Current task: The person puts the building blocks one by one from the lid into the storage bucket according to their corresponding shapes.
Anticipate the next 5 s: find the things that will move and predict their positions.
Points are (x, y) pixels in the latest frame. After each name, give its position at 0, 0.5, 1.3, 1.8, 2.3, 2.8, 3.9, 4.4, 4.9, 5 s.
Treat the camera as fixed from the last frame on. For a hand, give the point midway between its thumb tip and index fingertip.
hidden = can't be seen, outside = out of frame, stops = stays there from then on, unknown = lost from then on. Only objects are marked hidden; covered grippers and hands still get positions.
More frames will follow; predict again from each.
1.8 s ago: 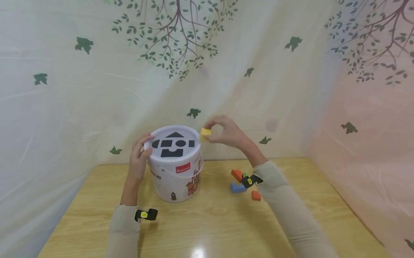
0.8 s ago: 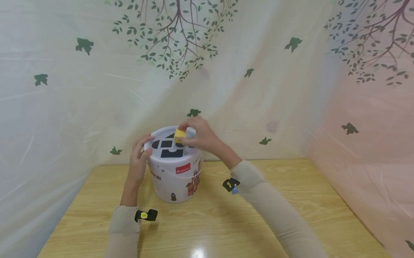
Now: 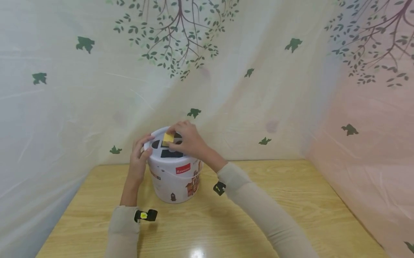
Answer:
right hand: (168, 139) (167, 140) (168, 137) (188, 132) (221, 150) (235, 175) (245, 184) stops

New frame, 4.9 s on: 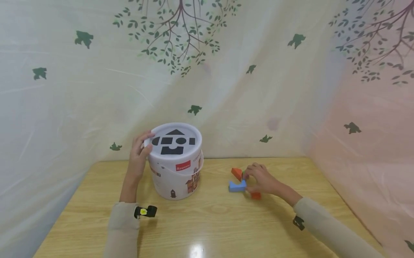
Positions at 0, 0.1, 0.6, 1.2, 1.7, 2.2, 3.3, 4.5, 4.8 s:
blue arch block: (237, 187) (238, 187) (233, 172) (227, 150) (215, 139) (201, 138) (174, 145) (169, 150) hidden
right hand: (245, 184) (244, 184) (239, 170) (234, 152) (224, 142) (211, 140) (186, 143) (182, 148) (182, 148)

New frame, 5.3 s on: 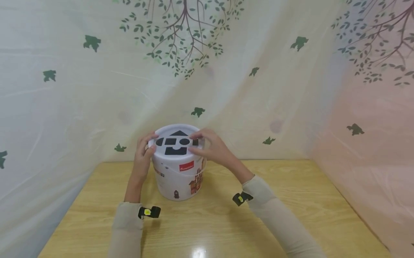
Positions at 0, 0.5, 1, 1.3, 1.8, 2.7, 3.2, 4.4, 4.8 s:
orange cube block: (259, 195) (259, 195) (259, 195) (259, 195) (258, 194) (240, 188) (227, 175) (222, 148) (214, 138)
right hand: (191, 145) (218, 145) (242, 170) (253, 184) (259, 194) (242, 188) (228, 176) (223, 150) (215, 139)

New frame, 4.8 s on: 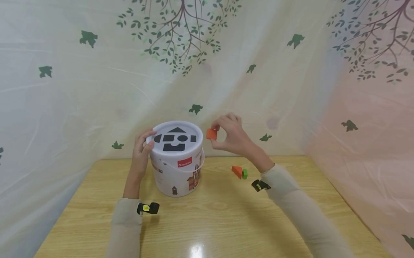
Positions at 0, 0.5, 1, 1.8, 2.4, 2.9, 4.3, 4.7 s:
orange cube block: (212, 134) (190, 126) (174, 127) (169, 134) (169, 135) hidden hidden hidden
right hand: (213, 135) (191, 127) (174, 128) (170, 135) (170, 136) (169, 135) (201, 128) (222, 141)

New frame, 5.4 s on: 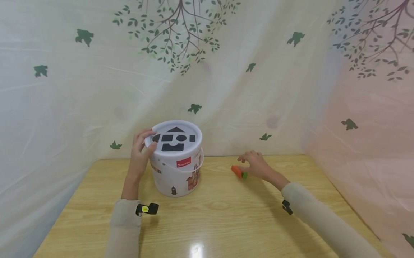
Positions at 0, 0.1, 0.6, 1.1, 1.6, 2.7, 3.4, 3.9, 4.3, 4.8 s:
orange triangular block: (237, 171) (237, 171) (236, 171) (233, 173) (233, 173) (224, 163) (215, 128) (191, 122) (180, 122) (174, 126)
right hand: (239, 165) (239, 168) (238, 173) (235, 173) (235, 173) (225, 163) (217, 128) (192, 121) (181, 121) (175, 125)

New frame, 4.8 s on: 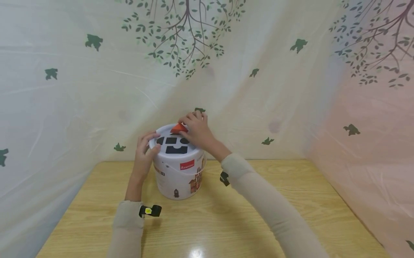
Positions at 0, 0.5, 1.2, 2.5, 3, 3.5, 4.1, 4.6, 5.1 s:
right hand: (180, 128) (180, 128) (181, 130) (181, 129) (181, 129) (182, 127) (213, 131) (236, 159) (246, 174)

